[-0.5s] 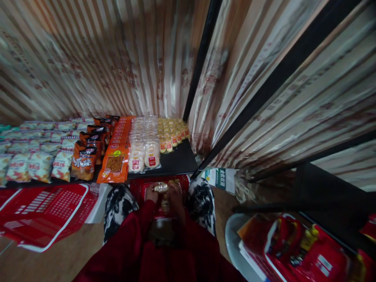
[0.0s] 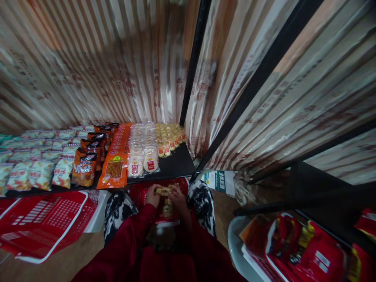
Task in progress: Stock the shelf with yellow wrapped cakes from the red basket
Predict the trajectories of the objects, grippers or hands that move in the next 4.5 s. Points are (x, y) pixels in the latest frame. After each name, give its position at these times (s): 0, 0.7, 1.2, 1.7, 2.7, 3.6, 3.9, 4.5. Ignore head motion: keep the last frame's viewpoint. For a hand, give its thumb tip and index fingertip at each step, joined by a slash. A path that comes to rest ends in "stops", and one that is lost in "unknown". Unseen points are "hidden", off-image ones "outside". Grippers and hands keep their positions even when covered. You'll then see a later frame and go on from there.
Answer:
yellow wrapped cake: (163, 191) (168, 188) (169, 185) (169, 183) (177, 170) (183, 144) (184, 141) (182, 141)
left hand: (158, 194)/(161, 189) (161, 188)/(165, 182) (160, 190)/(164, 184) (161, 191)/(165, 186) (170, 170)/(176, 166) (180, 152)/(181, 151) (179, 149)/(182, 146) (177, 151)/(181, 148)

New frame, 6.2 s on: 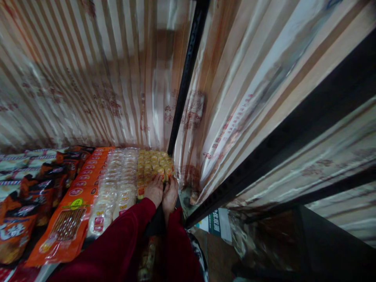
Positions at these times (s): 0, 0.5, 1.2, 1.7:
left hand: (160, 187)/(163, 183) (160, 187)/(162, 184) (162, 188)/(163, 189) (164, 197)/(166, 193)

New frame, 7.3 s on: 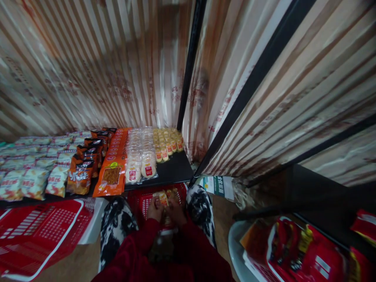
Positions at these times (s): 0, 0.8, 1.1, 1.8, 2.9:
yellow wrapped cake: (163, 200) (169, 180) (171, 173) (177, 159) (176, 152)
left hand: (164, 204)/(160, 199) (169, 185)/(166, 180) (171, 177)/(169, 172) (175, 164)/(175, 157) (176, 155)/(177, 151)
right hand: (166, 207)/(164, 204) (173, 189)/(173, 181) (175, 180)/(176, 172) (180, 164)/(180, 157) (179, 156)/(179, 151)

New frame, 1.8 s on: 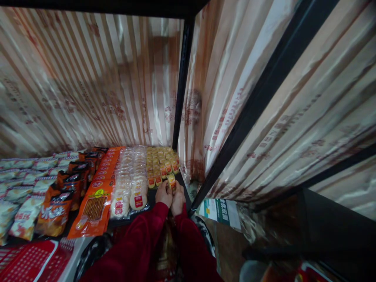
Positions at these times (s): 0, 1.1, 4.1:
yellow wrapped cake: (172, 182) (171, 172) (171, 171)
left hand: (168, 190)/(168, 181) (170, 180)/(171, 174) unknown
right hand: (173, 190)/(174, 181) (173, 180)/(173, 174) unknown

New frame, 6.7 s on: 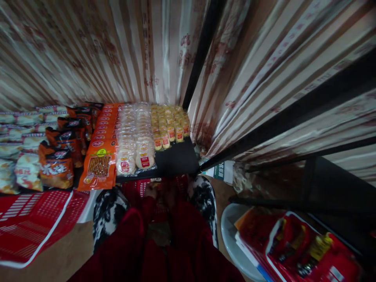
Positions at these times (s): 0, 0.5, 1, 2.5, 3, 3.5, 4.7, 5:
yellow wrapped cake: hidden (161, 187) (165, 185) (175, 153) (174, 145) (175, 146) (174, 139) (173, 138)

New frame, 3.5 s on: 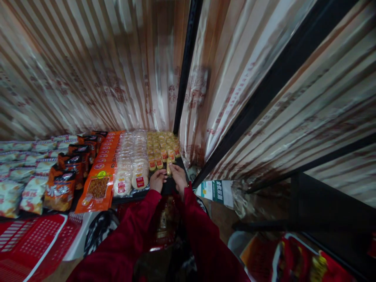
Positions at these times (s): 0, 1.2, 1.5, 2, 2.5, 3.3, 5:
yellow wrapped cake: (169, 167) (169, 161) (167, 159) (167, 160) (165, 160) (165, 160) (171, 161)
left hand: (165, 175)/(166, 172) (167, 178)/(166, 173) (166, 179)/(167, 175) (165, 180)/(168, 174) (165, 172)/(167, 163) (167, 171)/(168, 162) unknown
right hand: (170, 163)/(169, 167) (168, 162)/(172, 160) (167, 162)/(171, 159) (167, 162)/(171, 158) (171, 167)/(168, 162) (169, 170)/(166, 162) unknown

